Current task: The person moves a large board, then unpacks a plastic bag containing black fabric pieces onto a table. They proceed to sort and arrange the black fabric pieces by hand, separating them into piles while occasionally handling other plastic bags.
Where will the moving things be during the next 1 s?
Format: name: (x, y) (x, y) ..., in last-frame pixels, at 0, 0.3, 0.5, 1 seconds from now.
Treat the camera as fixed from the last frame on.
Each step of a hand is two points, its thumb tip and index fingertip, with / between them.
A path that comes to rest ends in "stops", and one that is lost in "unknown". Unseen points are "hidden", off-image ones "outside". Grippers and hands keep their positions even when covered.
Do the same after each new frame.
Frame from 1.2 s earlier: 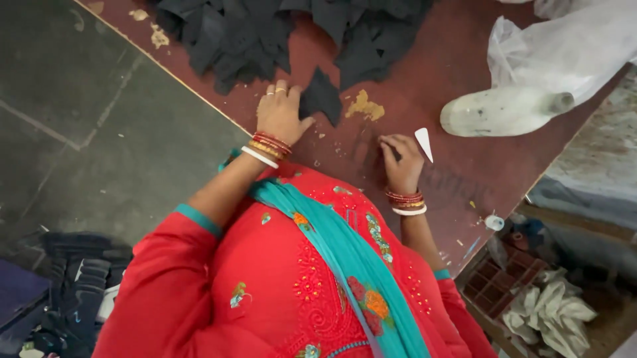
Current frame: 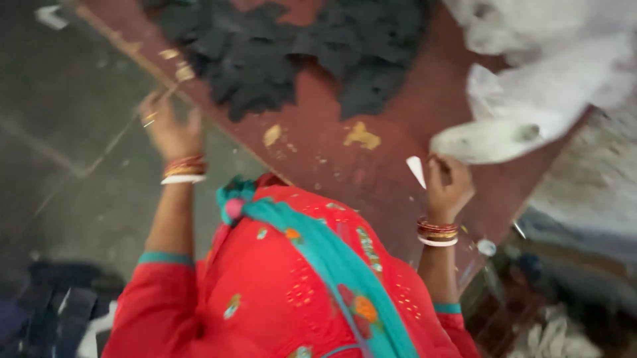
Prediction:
left hand: (195, 112)/(172, 92) (146, 137)/(131, 126) (157, 181)/(143, 174) (194, 221)/(182, 216)
right hand: (441, 158)/(444, 154) (561, 123)/(566, 113) (552, 118)/(552, 109) (556, 92)/(556, 89)

